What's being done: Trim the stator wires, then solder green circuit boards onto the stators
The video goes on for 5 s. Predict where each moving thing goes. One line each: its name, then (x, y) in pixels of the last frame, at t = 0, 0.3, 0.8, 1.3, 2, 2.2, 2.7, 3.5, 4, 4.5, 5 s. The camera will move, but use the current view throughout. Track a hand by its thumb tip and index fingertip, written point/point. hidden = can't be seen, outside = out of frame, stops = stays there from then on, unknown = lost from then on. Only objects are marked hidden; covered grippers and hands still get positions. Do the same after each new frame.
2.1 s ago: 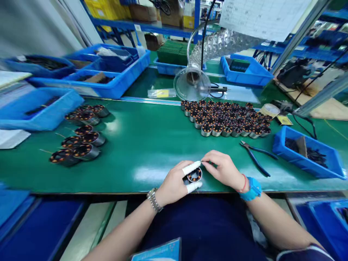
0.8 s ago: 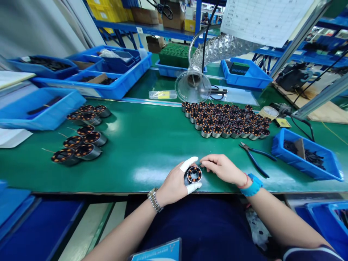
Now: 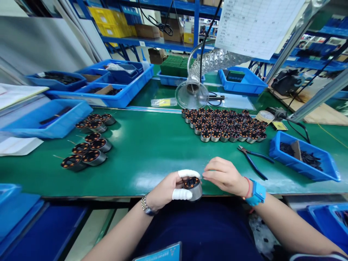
copper-wound stator: (192, 187) (192, 181) (191, 178) (191, 173) (194, 176) stops
blue-handled cutting pliers: (252, 157) (252, 157) (252, 157) (252, 157) (252, 157) (252, 157) (252, 157) (252, 157) (250, 156) (237, 162) (217, 169)
left hand: (192, 195)/(198, 177) (197, 189)/(198, 173) (198, 186)/(202, 173) (184, 174)/(185, 173) (182, 178)/(184, 172) (188, 175)/(188, 177) (179, 170)/(177, 166) (186, 175)/(183, 166) (196, 177)/(196, 162) (203, 164)/(201, 165) (203, 164)/(202, 165)
right hand: (209, 179)/(204, 179) (205, 172)/(205, 180) (203, 188)/(194, 179) (198, 184)/(194, 164) (188, 186)/(193, 171) (190, 184)/(193, 172) (189, 186)/(196, 171) (188, 186)/(196, 174) (249, 166)/(259, 153) (234, 172)/(238, 161) (220, 180)/(222, 167)

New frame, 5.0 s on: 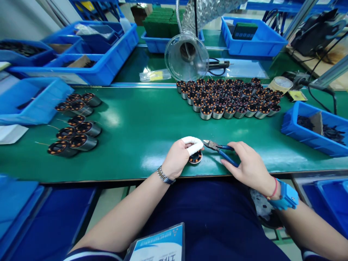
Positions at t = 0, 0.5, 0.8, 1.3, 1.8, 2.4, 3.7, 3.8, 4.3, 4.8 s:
copper-wound stator: (195, 157) (195, 157) (195, 157) (194, 156) (194, 156) (194, 156) (194, 156) (195, 156) (188, 148) (181, 117)
blue-handled cutting pliers: (220, 149) (219, 150) (225, 145) (213, 148) (212, 148) (224, 145) (208, 153) (217, 147) (231, 149) (248, 139)
left hand: (204, 144)/(202, 146) (204, 144)/(203, 146) (204, 148)/(200, 139) (196, 144)/(195, 144) (196, 144)/(195, 143) (188, 149)/(186, 146) (190, 149)/(189, 149) (193, 157)/(190, 146) (185, 155)/(195, 149) (190, 125)/(182, 112)
right hand: (223, 160)/(226, 147) (223, 160)/(225, 149) (228, 157)/(232, 145) (218, 158)/(222, 144) (217, 158)/(221, 145) (226, 157)/(231, 143) (214, 163)/(216, 150) (221, 160)/(224, 146) (239, 156)/(238, 142) (252, 149)/(256, 135)

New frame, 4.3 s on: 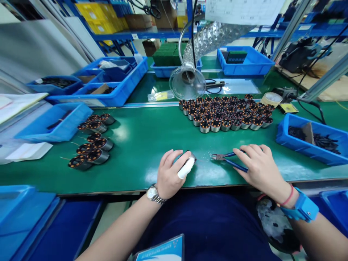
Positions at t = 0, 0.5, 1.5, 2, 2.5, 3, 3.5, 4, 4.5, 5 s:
copper-wound stator: (188, 159) (182, 132) (184, 116) stops
copper-wound stator: (104, 144) (104, 144) (90, 139) (152, 146) (184, 168) (186, 169) stops
blue-handled cutting pliers: (227, 159) (243, 150) (257, 147) stops
small black insulating sleeve: hidden hidden hidden hidden hidden hidden hidden (198, 162) (196, 155) (196, 156)
left hand: (186, 166)/(195, 160) (190, 138)/(183, 127) (115, 139)/(105, 138) (152, 151)/(152, 146) (186, 176)/(184, 166) (187, 176)/(183, 161) (189, 177)/(188, 159) (192, 177)/(193, 159) stops
right hand: (236, 165)/(234, 153) (249, 159)/(251, 146) unknown

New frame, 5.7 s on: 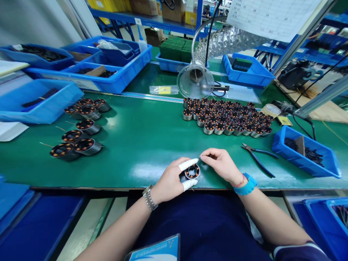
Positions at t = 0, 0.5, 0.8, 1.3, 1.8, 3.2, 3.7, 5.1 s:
left hand: (195, 181)/(199, 161) (196, 180)/(200, 162) (196, 180)/(200, 161) (195, 181)/(195, 158) (196, 181)/(195, 162) (195, 180)/(200, 166) (180, 167)/(182, 167) (173, 161)/(172, 158)
right hand: (202, 158)/(200, 161) (200, 160)/(197, 162) (202, 159)/(198, 162) (201, 160)/(196, 162) (197, 161)/(199, 167) (199, 180)/(193, 170) (194, 178)/(189, 162) (188, 179)/(191, 164)

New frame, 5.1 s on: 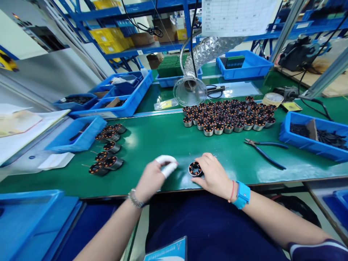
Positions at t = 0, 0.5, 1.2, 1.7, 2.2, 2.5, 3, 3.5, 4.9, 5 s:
blue-handled cutting pliers: (261, 148) (261, 148) (261, 148) (261, 148) (261, 148) (261, 148) (261, 148) (259, 145) (220, 154) (222, 152)
left hand: (176, 165)/(176, 163) (189, 175)/(190, 176) (186, 176)/(188, 175) (185, 167)/(186, 170) (194, 177)/(189, 161) (198, 170)/(196, 156) (200, 170)/(197, 156) (205, 156)/(203, 153) stops
right hand: (193, 180)/(194, 165) (196, 177)/(194, 165) (196, 177)/(195, 164) (196, 176)/(196, 166) (196, 175)/(199, 164) (202, 159)/(200, 160) (218, 152)/(218, 144) (258, 152)/(260, 142) (221, 161)/(221, 150) (224, 160)/(224, 149)

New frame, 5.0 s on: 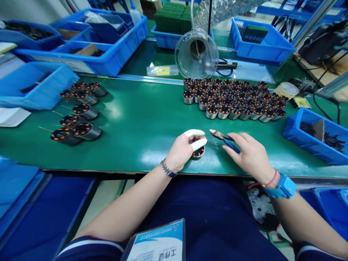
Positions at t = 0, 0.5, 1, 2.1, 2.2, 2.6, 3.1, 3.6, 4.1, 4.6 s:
copper-wound stator: (198, 151) (196, 151) (196, 151) (196, 151) (196, 151) (196, 151) (196, 151) (197, 150) (189, 146) (193, 131)
blue-handled cutting pliers: (225, 140) (216, 142) (213, 141) (209, 147) (209, 147) (208, 147) (208, 147) (230, 141) (253, 140) (257, 140)
left hand: (206, 142)/(204, 136) (198, 138)/(197, 139) (198, 138)/(198, 139) (193, 143)/(192, 144) (193, 144)/(192, 143) (193, 144)/(192, 143) (194, 144)/(193, 144) (199, 161)/(194, 141) (183, 152)/(196, 151) (194, 137)/(192, 122)
right hand: (225, 148)/(227, 137) (218, 151)/(220, 137) (214, 149)/(217, 136) (211, 156)/(213, 142) (210, 156)/(212, 142) (209, 156)/(211, 142) (208, 156)/(210, 143) (234, 149)/(234, 136) (255, 146)/(258, 134) (254, 147)/(258, 136)

